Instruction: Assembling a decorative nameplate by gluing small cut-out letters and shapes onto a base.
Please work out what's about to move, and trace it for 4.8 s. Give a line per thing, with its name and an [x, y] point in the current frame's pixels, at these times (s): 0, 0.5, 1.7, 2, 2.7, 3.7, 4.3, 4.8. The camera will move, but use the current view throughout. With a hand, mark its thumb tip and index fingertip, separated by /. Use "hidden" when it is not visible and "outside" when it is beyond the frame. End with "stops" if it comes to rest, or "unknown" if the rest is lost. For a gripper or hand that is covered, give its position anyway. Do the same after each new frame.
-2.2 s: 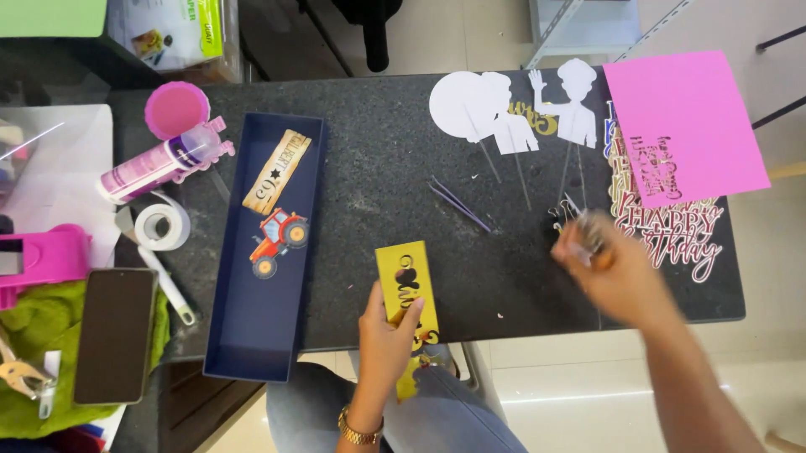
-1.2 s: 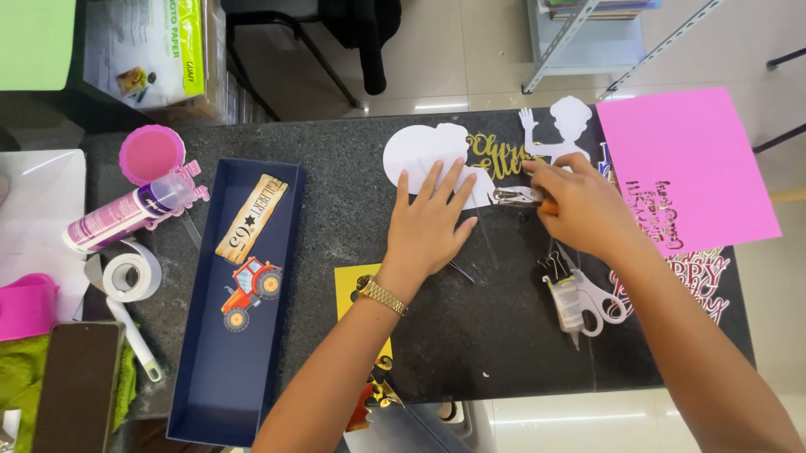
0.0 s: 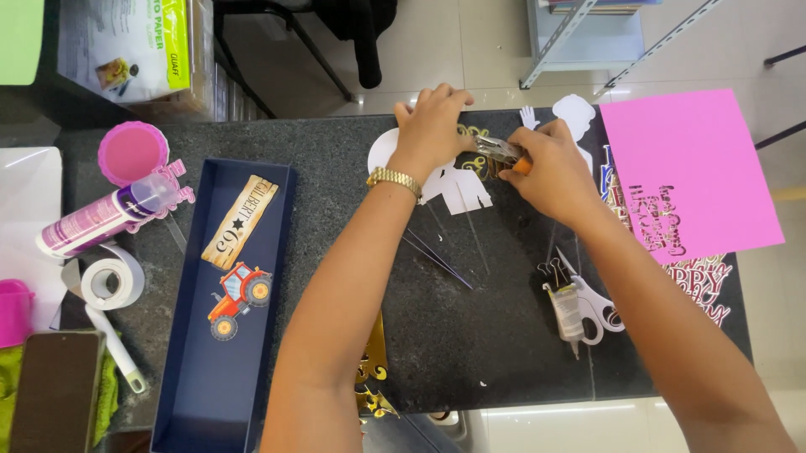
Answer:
gold foil sheet with name cut out: [371, 352] [371, 352] [371, 352] [371, 352] [353, 342] [362, 361] outside outside
orange-handled hole punch: [509, 155] [514, 142] [477, 69] [530, 172] [544, 372] [450, 406] [256, 353] outside
gold "Olivia" word cutout: [472, 132] [408, 33] [485, 221] [425, 257] [447, 346] stops
gold "Elle" word cutout: [481, 166] [481, 166] [459, 108] [477, 208] [490, 364] [512, 353] stops
left hand: [476, 143]/[472, 109] [401, 49]/[396, 40] [461, 222]/[457, 218] [416, 267]/[413, 268] [335, 375]/[300, 352] [356, 417]/[340, 362] outside outside
right hand: [507, 177]/[509, 150] [506, 170]/[507, 137] [474, 107]/[477, 94] [499, 203]/[501, 195] [509, 383]/[530, 375] [422, 429]/[419, 414] [213, 445]/[181, 378] outside

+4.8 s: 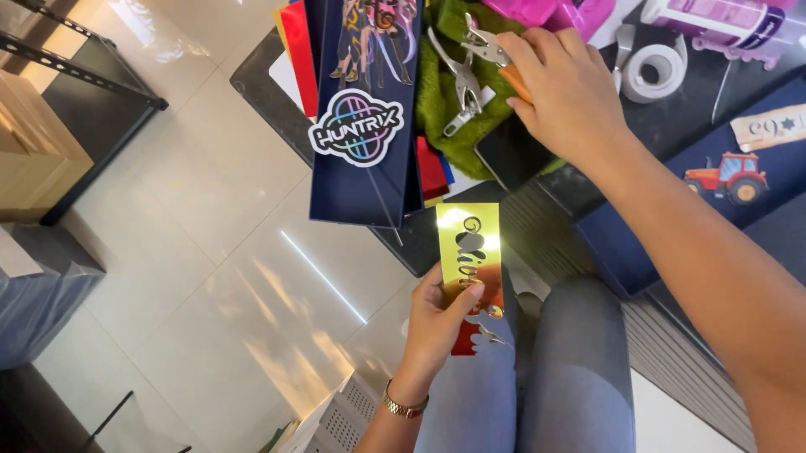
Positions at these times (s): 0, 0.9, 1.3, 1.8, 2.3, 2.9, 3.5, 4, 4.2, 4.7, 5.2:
gold foil sheet with name cut out: [471, 267] [450, 261] [611, 290] [801, 363] outside [800, 343] outside outside outside [793, 298] outside
orange-handled hole punch: [504, 63] [503, 80] stops
silver metal hole punch: [463, 78] [556, 60] [756, 321] outside outside outside outside outside outside outside outside
left hand: [481, 284]/[479, 264] [459, 272]/[453, 252] [615, 311]/[604, 287] [799, 386]/[788, 354] [802, 380]/[791, 357] [804, 364]/[790, 313] [798, 329]/outside outside [803, 334]/outside [794, 308]/outside outside
right hand: [513, 101]/[504, 38] [546, 68]/[543, 34] [802, 315]/[733, 269] outside outside outside outside outside outside outside outside

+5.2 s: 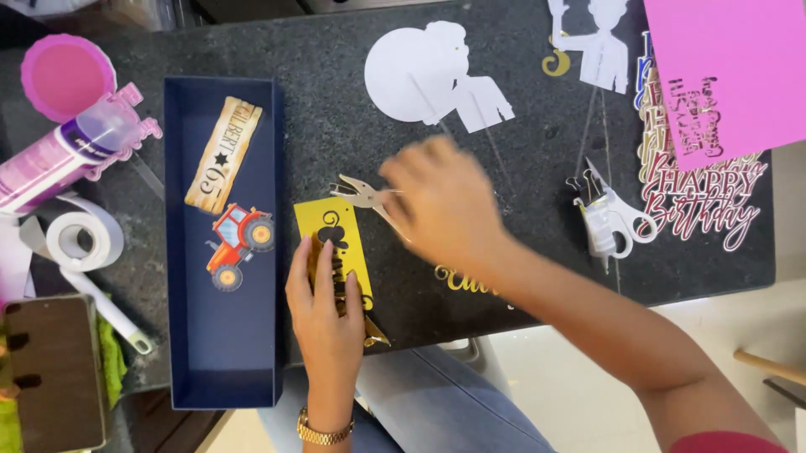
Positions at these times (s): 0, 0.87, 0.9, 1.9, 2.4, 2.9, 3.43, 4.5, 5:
glue tube with binder clip: [598, 226] [598, 226] [598, 226] [598, 226] [598, 226] [598, 219] [693, 278] outside outside
left hand: [347, 274]/[328, 244] [338, 278]/[319, 248] [338, 278]/[319, 248] [507, 410]/[518, 396] [521, 401]/[525, 392] [515, 392]/[512, 387] [527, 439]/[524, 431] outside outside
right hand: [382, 197]/[390, 179] [474, 45]/[463, 39] [471, 45]/[463, 39] [505, 380]/[498, 384] [521, 377]/[501, 373] [583, 235]/[611, 225] [661, 309]/[671, 281] outside/[685, 445] outside/[685, 448]

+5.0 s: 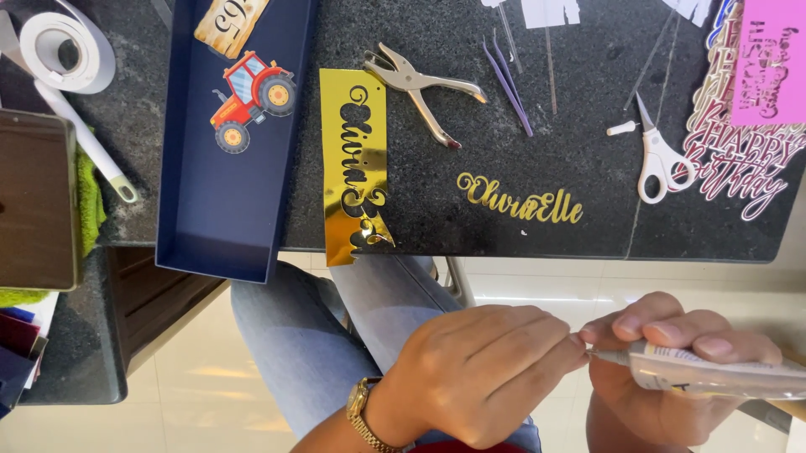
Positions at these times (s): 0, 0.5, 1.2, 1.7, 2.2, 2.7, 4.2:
glue tube with binder clip: [708, 372] [736, 336] [651, 183] [632, 195] stops
purple tweezers: [509, 86] [509, 86] [509, 86] [509, 86] [509, 86] [509, 86] outside
left hand: [572, 361]/[577, 346] [563, 357]/[573, 344] [467, 373]/[461, 367] outside outside outside outside
right hand: [698, 377]/[711, 354] [736, 346]/[736, 308] [651, 189]/[658, 184] [492, 427]/[479, 418] [700, 376]/[684, 369] [423, 353]/[439, 308] outside

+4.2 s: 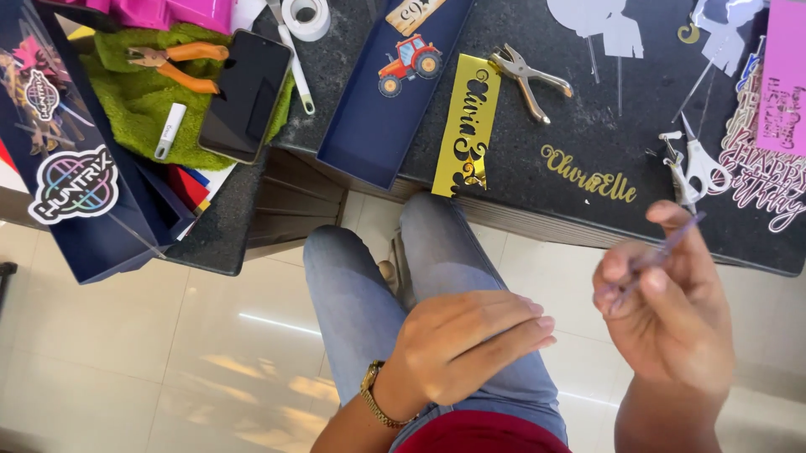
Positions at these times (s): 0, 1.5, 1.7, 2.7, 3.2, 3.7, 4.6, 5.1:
purple tweezers: [655, 259] [635, 391] [636, 391] [636, 387] [637, 383] [692, 345] [628, 149] [631, 149]
left hand: [542, 338]/[548, 324] [562, 375]/[571, 359] [561, 374]/[569, 358] [562, 365]/[568, 349] [563, 363]/[567, 346] [552, 304]/[558, 297] [573, 181]/[576, 163] [572, 176]/[573, 164]
right hand: [645, 276]/[650, 219] [664, 430]/[672, 433] [663, 427]/[641, 396] [654, 419]/[640, 391] [652, 418]/[638, 389] [720, 373]/[749, 374] [608, 149]/[618, 139] [598, 151]/[613, 141]

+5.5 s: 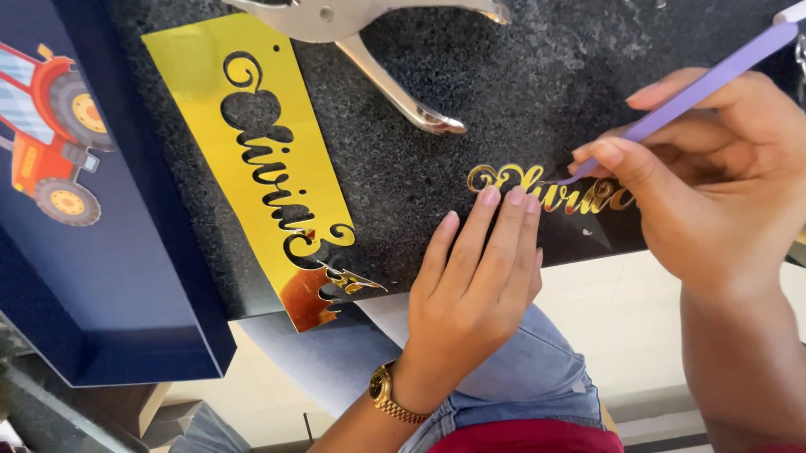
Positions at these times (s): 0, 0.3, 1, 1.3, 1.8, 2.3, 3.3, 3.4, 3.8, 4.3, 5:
purple tweezers: [680, 103] [678, 106] [669, 113] [670, 118] [668, 123] [663, 130] [662, 137] [661, 138] [662, 137] [661, 138] [683, 173]
left hand: [536, 254]/[537, 202] [545, 249]/[540, 197] [547, 243]/[544, 184] [547, 241]/[544, 182] [539, 243]/[533, 193] [537, 242]/[533, 192] [537, 240]/[534, 192] [535, 241]/[536, 191] [536, 240]/[534, 191] [535, 241]/[534, 190] [530, 234]/[545, 187]
right hand: [595, 138]/[642, 105] [595, 140]/[642, 110] [594, 141]/[639, 101] [602, 142]/[643, 105] [600, 142]/[635, 111] [605, 149]/[625, 130] [607, 149]/[639, 121] [602, 150]/[640, 126] [599, 150]/[616, 146] [599, 150]/[630, 133] [719, 153]/[728, 105]

